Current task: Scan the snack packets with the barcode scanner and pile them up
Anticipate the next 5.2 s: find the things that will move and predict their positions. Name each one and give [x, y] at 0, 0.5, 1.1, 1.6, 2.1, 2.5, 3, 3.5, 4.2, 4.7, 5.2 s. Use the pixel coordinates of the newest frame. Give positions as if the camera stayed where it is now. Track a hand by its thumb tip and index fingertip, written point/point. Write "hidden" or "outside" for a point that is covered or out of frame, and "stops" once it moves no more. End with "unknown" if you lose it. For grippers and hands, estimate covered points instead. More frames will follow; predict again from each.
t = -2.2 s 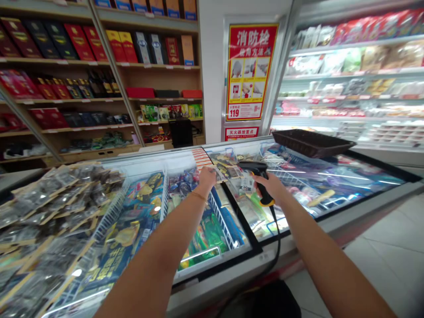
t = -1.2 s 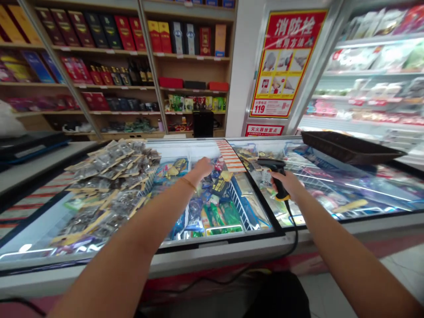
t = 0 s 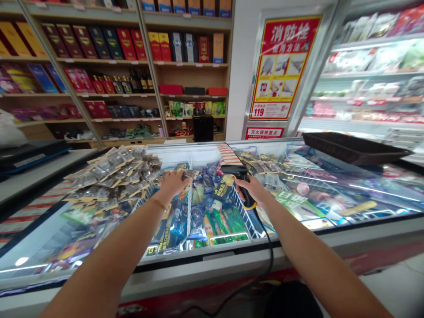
black and yellow barcode scanner: [240, 178] [238, 179] [240, 177] [242, 175] [244, 175] [240, 178] [239, 179] [245, 175] [312, 168] [290, 174] [241, 171]
clear snack packet with tan edges: [185, 178] [180, 171] [185, 169] [193, 166] [200, 162] [207, 159] [209, 160] [211, 162] hidden hidden hidden
left hand: [189, 177]/[183, 172] [179, 175]/[177, 168] [191, 170]/[180, 169] unknown
right hand: [233, 181]/[236, 182] [231, 181]/[233, 182] [234, 179]/[237, 180] [235, 177]/[238, 179] [237, 176]/[239, 179] [232, 182]/[238, 184] [232, 185]/[239, 186] [239, 179]/[245, 182] [301, 166]/[306, 171] [281, 173]/[285, 175] [234, 172]/[238, 175]

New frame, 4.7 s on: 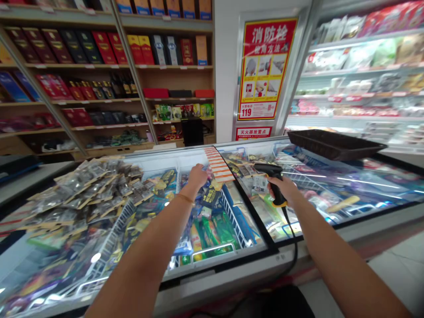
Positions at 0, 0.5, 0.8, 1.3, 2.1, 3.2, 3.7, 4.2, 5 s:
black and yellow barcode scanner: [273, 178] [223, 179] [223, 187] [222, 188] [218, 192] [253, 180] [320, 180] [286, 175] [216, 189]
clear snack packet with tan edges: [142, 191] [138, 191] [149, 191] [171, 194] [176, 183] [196, 177] hidden hidden hidden
left hand: [207, 170]/[204, 166] [165, 188]/[160, 185] [171, 187]/[167, 180] [180, 196]/[167, 188] [182, 183]/[174, 183] [200, 176]/[192, 177] unknown
right hand: [264, 177]/[269, 179] [214, 182]/[220, 183] [215, 190]/[222, 193] [214, 193]/[218, 191] [212, 200]/[217, 198] [243, 184]/[251, 184] [306, 181]/[314, 185] [275, 176]/[282, 179] [206, 192]/[213, 193]

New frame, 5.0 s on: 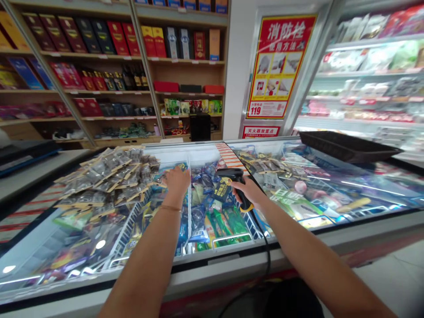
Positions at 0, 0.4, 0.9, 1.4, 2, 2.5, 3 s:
black and yellow barcode scanner: [237, 181] [237, 180] [236, 182] [232, 183] [232, 182] [298, 175] [331, 171]
clear snack packet with tan edges: [161, 178] [162, 179] [188, 173] [190, 171] [192, 169] [231, 169] [278, 161]
left hand: [186, 171]/[178, 171] [175, 178]/[170, 176] [190, 172]/[187, 172] unknown
right hand: [227, 183]/[232, 185] [229, 183]/[233, 184] [228, 185]/[235, 186] [227, 192]/[232, 192] [227, 191]/[232, 189] [287, 177]/[296, 179] [319, 172]/[327, 176]

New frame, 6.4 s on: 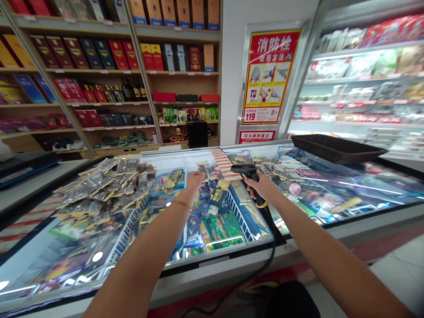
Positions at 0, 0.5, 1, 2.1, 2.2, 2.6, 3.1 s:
black and yellow barcode scanner: [250, 177] [288, 171] [227, 176] [216, 185] stops
clear snack packet with tan edges: [206, 170] [252, 169] hidden hidden hidden hidden hidden
clear snack packet with tan edges: hidden hidden hidden [165, 157] [172, 162] [184, 172] [183, 172]
left hand: [206, 173]/[201, 174] [248, 163]/[246, 164] [181, 159]/[179, 155] [171, 164]/[169, 165] unknown
right hand: [242, 180]/[249, 182] [276, 174]/[286, 177] [219, 178]/[226, 179] [209, 189]/[215, 188] [209, 191]/[214, 190] [207, 194]/[212, 193] [207, 193]/[213, 193]

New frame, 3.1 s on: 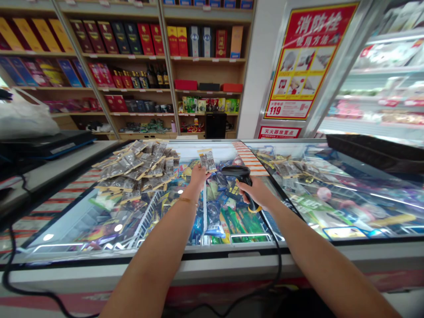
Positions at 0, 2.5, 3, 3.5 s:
clear snack packet with tan edges: hidden [128, 155] [174, 144] hidden
left hand: [209, 166]/[205, 166] [139, 168]/[116, 151] [180, 154]/[162, 137] unknown

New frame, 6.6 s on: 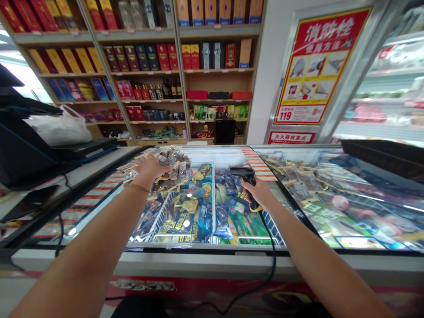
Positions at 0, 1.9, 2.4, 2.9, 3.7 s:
black and yellow barcode scanner: [248, 180] [264, 176] [358, 181] [289, 173] [253, 180]
clear snack packet with tan edges: [161, 162] hidden [299, 168] hidden hidden
right hand: [240, 183]/[245, 184] [258, 180]/[263, 182] [339, 180]/[350, 185] [281, 175]/[286, 177] [245, 181]/[250, 183]

